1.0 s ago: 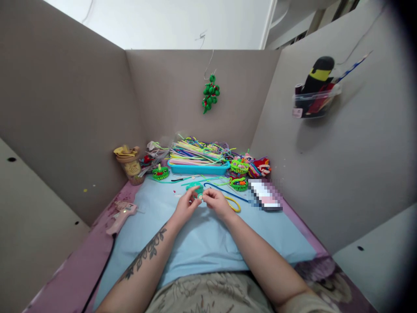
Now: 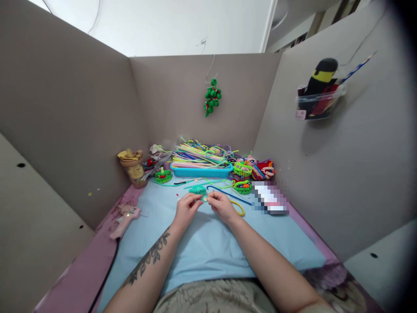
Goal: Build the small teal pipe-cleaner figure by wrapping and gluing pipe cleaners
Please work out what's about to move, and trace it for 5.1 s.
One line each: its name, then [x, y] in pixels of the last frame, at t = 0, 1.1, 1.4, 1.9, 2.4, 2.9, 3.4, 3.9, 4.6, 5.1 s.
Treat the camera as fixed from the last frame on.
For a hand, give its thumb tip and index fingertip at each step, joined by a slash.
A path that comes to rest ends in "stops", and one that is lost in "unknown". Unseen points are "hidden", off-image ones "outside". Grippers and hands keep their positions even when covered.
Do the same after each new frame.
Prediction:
left hand: [202, 201]/[203, 198] [202, 201]/[201, 206] stops
right hand: [206, 199]/[211, 202] [205, 202]/[208, 206] [205, 201]/[209, 205] [205, 200]/[209, 204] [206, 200]/[207, 201] [206, 201]/[204, 204] [206, 203]/[202, 204] [206, 202]/[203, 204] stops

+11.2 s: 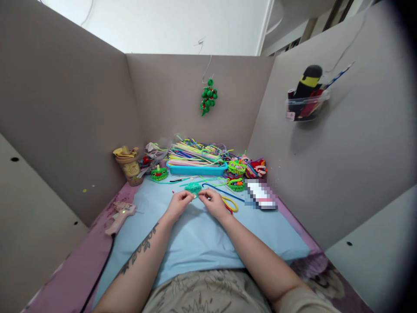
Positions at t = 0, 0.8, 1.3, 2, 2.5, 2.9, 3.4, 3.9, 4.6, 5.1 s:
right hand: [200, 196]/[198, 195] [199, 195]/[201, 199] [208, 206]/[202, 204] [210, 199]/[207, 202] [200, 194]/[202, 197] [201, 199]/[196, 199] [201, 199]/[196, 196] [201, 195]/[199, 194] stops

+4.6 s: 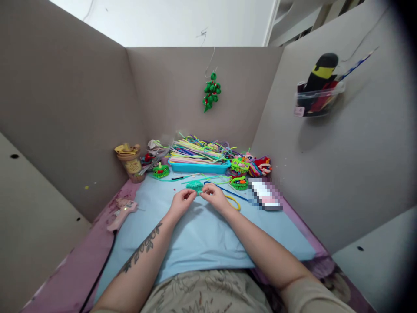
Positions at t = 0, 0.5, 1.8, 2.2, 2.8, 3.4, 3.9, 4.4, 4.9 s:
pink hot glue gun: [123, 212] [123, 212] [123, 212] [123, 212] [123, 212] [119, 210] [194, 164] [211, 180] [205, 191]
light green pipe-cleaner piece: [198, 193] [197, 196] [188, 192] [190, 191] [190, 192] [196, 195] [182, 186] [185, 184] [185, 185]
left hand: [196, 194]/[196, 195] [196, 195]/[196, 198] [189, 189]/[189, 194] [190, 190]/[189, 194] [190, 191]/[190, 196] [196, 197]/[197, 200] [182, 186]/[184, 190] [185, 185]/[184, 190] [186, 185]/[184, 190]
right hand: [201, 193]/[203, 195] [201, 194]/[200, 193] [195, 210]/[190, 209] unknown

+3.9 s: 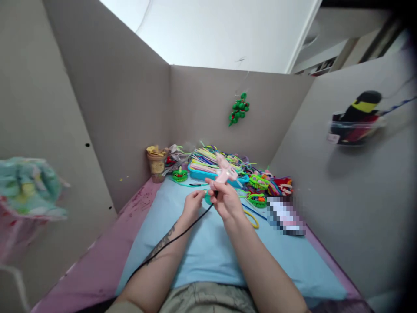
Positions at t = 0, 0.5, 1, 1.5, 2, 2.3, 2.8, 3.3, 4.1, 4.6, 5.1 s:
pink hot glue gun: [223, 172] [234, 191] [226, 201] [226, 200] [225, 200] [226, 200] [226, 200] [228, 200] [194, 185] [148, 201] [146, 206]
right hand: [213, 184]/[215, 180] [227, 203]/[225, 197] [220, 208]/[220, 208] [220, 208]/[220, 209] [220, 209]/[220, 208] [220, 208]/[220, 207] [220, 208]/[219, 207] [222, 207]/[221, 208] [192, 196]/[188, 193] [130, 204]/[140, 205] [219, 196]/[221, 197]

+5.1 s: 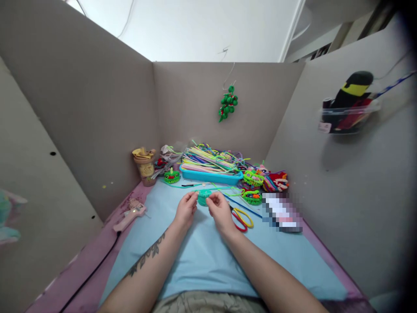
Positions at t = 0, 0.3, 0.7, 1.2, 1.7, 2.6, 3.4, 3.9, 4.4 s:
light green pipe-cleaner piece: [201, 194] [203, 196] [207, 195] [206, 197] [205, 199] [206, 203] [206, 203] [205, 203] [207, 206]
left hand: [199, 193]/[198, 195] [205, 196]/[204, 197] [206, 197]/[206, 196] [204, 198]/[203, 197] [204, 199]/[204, 200] [205, 202]/[206, 205] stops
right hand: [207, 197]/[210, 198] [205, 198]/[206, 199] [209, 196]/[209, 199] [209, 199]/[210, 202] [208, 199]/[209, 200] [210, 205]/[211, 204] [207, 206]/[209, 206] [207, 207]/[207, 209] [209, 206]/[211, 205]

